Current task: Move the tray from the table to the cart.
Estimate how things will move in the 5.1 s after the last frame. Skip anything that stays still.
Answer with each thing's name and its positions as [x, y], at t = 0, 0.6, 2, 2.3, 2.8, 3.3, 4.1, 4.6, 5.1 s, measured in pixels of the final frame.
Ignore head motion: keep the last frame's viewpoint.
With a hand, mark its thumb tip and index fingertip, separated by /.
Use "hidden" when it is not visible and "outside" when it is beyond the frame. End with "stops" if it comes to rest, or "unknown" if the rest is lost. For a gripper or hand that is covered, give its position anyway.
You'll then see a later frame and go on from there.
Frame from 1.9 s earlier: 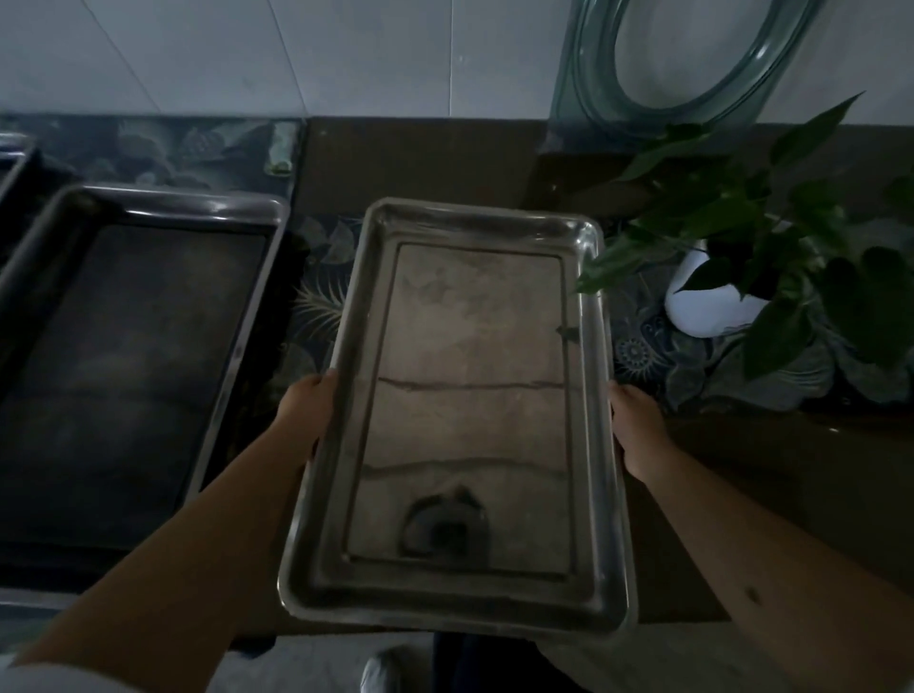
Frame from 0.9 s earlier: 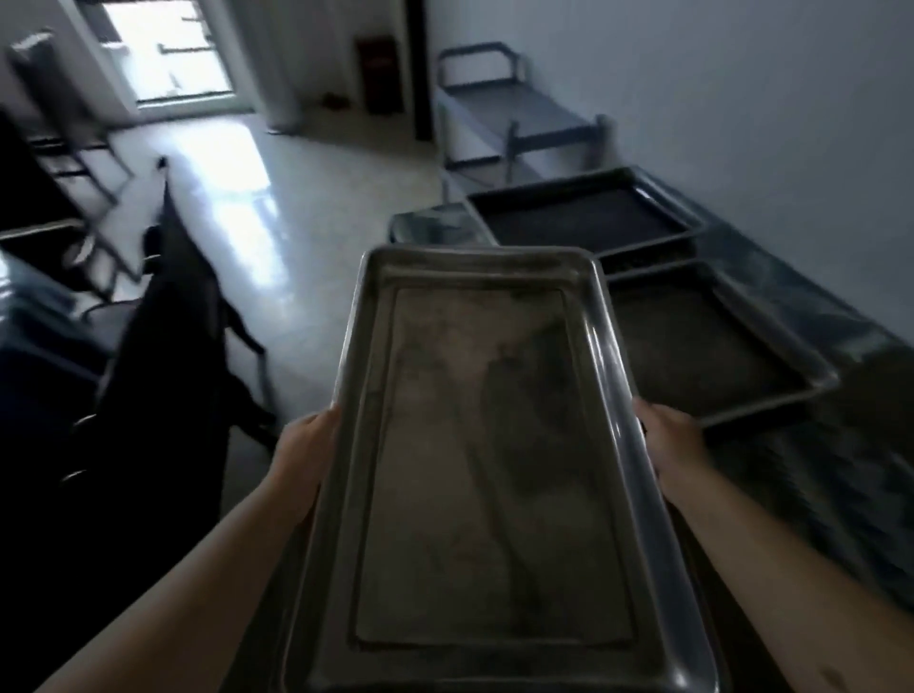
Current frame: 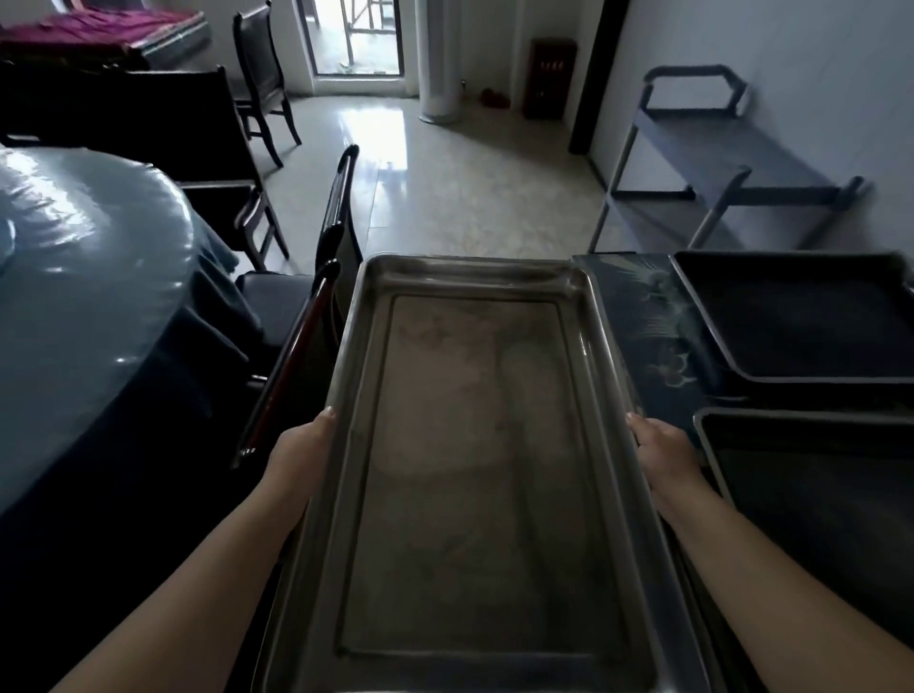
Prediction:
shiny steel tray: [478, 457] [488, 294] [579, 151] [607, 142] [635, 150] [676, 158] [692, 159] [696, 138] [720, 142]
left hand: [333, 409]/[342, 426] [390, 241]/[401, 261] [543, 89]/[540, 95] [586, 82]/[578, 93] [615, 91]/[609, 101] [643, 100]/[637, 114] [660, 108]/[660, 119] [660, 117]/[665, 120] [686, 143]/[685, 146]
right hand: [628, 415]/[617, 438] [591, 241]/[584, 258] [646, 130]/[640, 140] [663, 126]/[653, 127] [691, 143]/[682, 141] [751, 135]/[745, 142] [766, 137]/[780, 146] [708, 165]/[701, 160] [772, 173]/[772, 165]

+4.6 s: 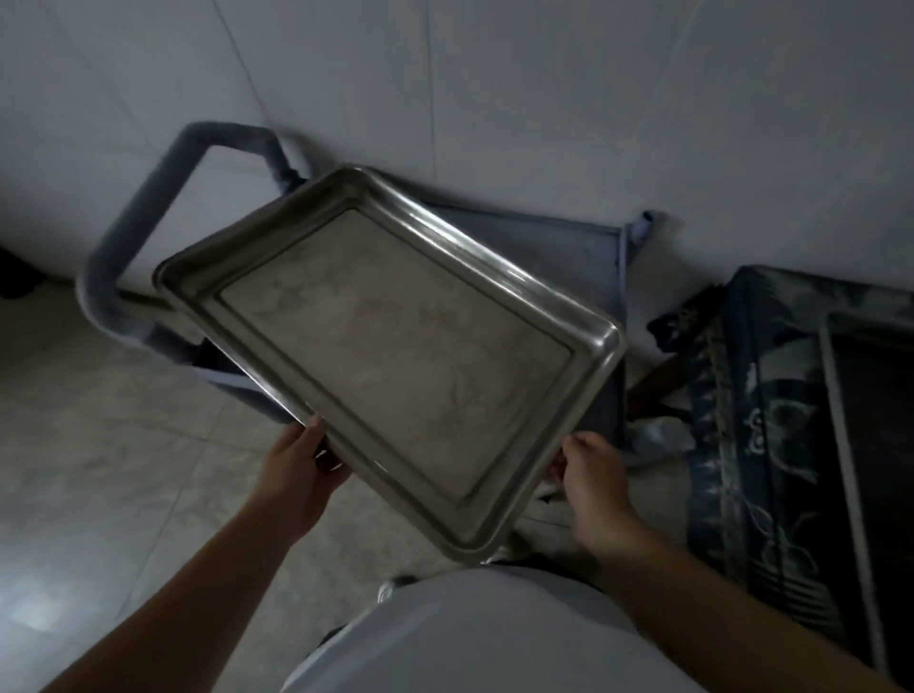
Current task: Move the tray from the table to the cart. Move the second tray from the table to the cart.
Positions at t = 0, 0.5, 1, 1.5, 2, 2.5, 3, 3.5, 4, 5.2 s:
shiny steel tray: [400, 346] [421, 301] [434, 286] [539, 299] stops
left hand: [325, 418]/[342, 412] [430, 400]/[435, 405] [453, 385]/[454, 402] [400, 440]/[379, 372] [412, 547]/[413, 434] outside outside outside outside outside
right hand: [567, 440]/[553, 451] [620, 335]/[616, 331] [613, 305]/[613, 305] [483, 433]/[535, 368] [445, 588]/[539, 515] outside outside outside outside outside

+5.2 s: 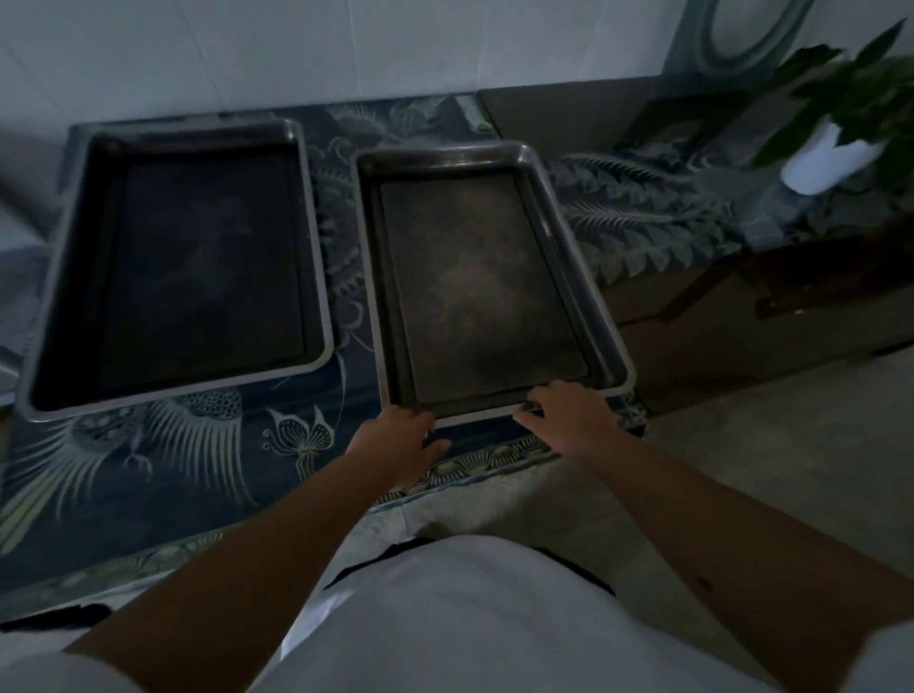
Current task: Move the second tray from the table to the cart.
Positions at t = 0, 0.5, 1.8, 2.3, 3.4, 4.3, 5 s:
dark metal tray: [478, 279] [487, 304] [493, 349] [497, 319] [322, 452] outside outside
left hand: [445, 440]/[426, 429] [477, 450]/[453, 458] [398, 342]/[407, 367] [393, 290]/[404, 313] [101, 676]/[172, 645] outside outside
right hand: [513, 412]/[531, 409] [547, 426]/[568, 422] [596, 285]/[595, 302] [615, 222]/[606, 237] [416, 300]/[409, 317] outside outside

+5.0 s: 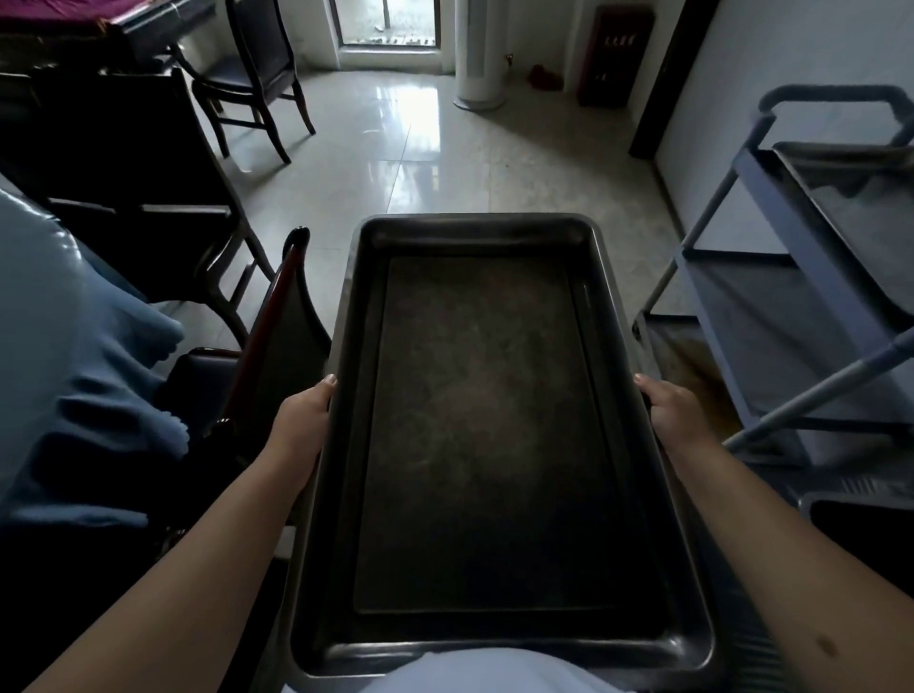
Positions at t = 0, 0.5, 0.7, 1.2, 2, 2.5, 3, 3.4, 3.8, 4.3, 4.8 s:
dark metal tray: [486, 426] [474, 268] [484, 229] [546, 152] [587, 160] [604, 197] [668, 262] [687, 307] [697, 316] [712, 315] [713, 293]
left hand: [339, 377]/[364, 391] [367, 227]/[378, 239] [391, 186]/[400, 206] [470, 104]/[472, 126] [573, 106]/[573, 116] [612, 150]/[611, 160] [664, 214]/[654, 223] [682, 255]/[663, 264] [693, 263]/[678, 272] [700, 265]/[692, 276] [669, 270]/[665, 278]
right hand: [636, 375]/[618, 393] [591, 235]/[577, 253] [592, 203]/[579, 216] [639, 131]/[630, 147] [659, 189]/[647, 197] [663, 245]/[647, 250] [738, 321]/[715, 326] [741, 364]/[719, 371] [752, 370]/[732, 377] [763, 362]/[749, 373] [659, 356]/[656, 352]

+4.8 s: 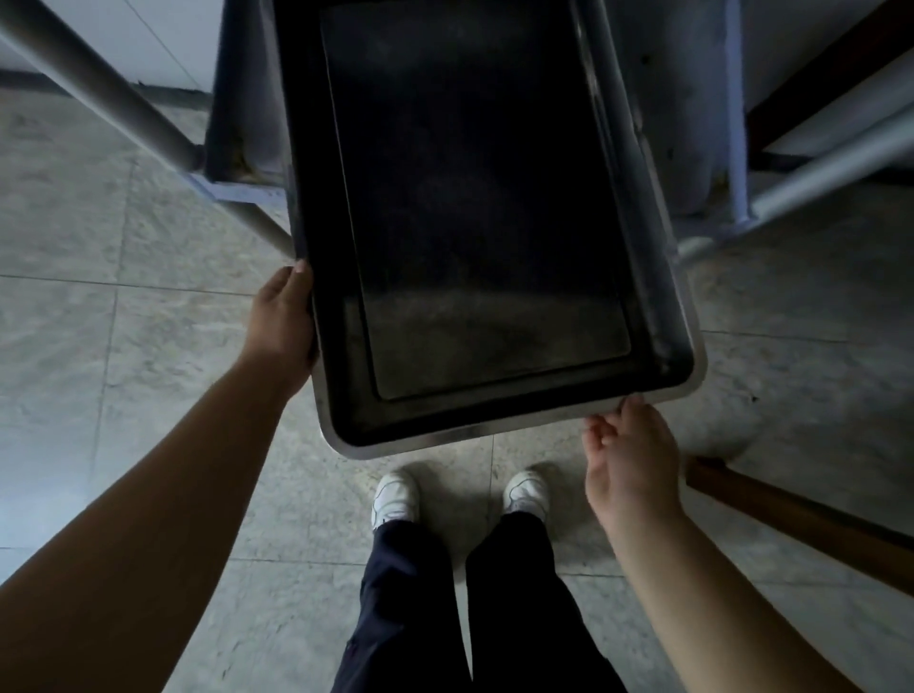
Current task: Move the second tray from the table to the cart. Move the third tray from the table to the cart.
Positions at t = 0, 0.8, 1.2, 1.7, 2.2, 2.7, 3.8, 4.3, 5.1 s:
dark metal tray: [471, 193] [455, 122] [472, 86] [465, 53] [477, 42] [846, 64] stops
left hand: [312, 262]/[335, 277] [446, 271]/[461, 274] [479, 261]/[490, 268] [557, 189]/[564, 199] [588, 160]/[590, 182] [553, 284]/[477, 178] unknown
right hand: [629, 392]/[609, 392] [727, 153]/[700, 177] [654, 285]/[625, 302] [710, 198]/[697, 209] [715, 167]/[700, 175] [596, 291]/[661, 187] unknown

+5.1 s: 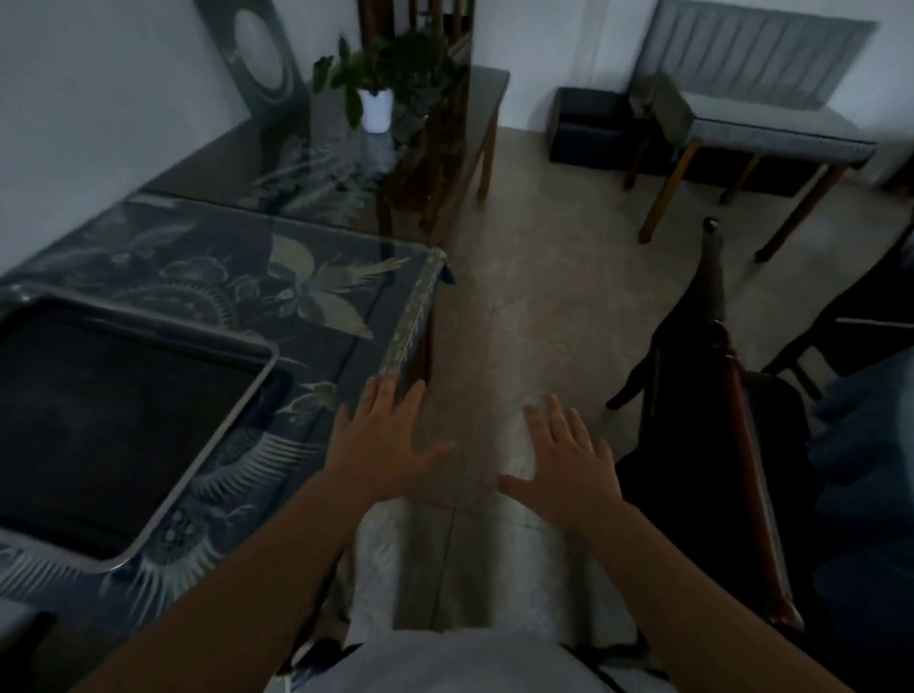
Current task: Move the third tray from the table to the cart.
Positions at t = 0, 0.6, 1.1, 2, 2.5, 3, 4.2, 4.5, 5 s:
dark metal tray: [100, 421] [100, 421] [121, 417] [187, 451] [198, 466] [146, 468] outside outside outside
left hand: [454, 437]/[416, 373] [207, 508]/[145, 511] [232, 504]/[220, 529] [155, 516]/[70, 558] [45, 552]/[88, 562] outside outside outside outside
right hand: [491, 474]/[532, 400] [256, 437]/[232, 396] [272, 429]/[287, 412] [248, 365]/[247, 356] [213, 338]/[225, 347] [166, 309]/[170, 318] outside outside outside

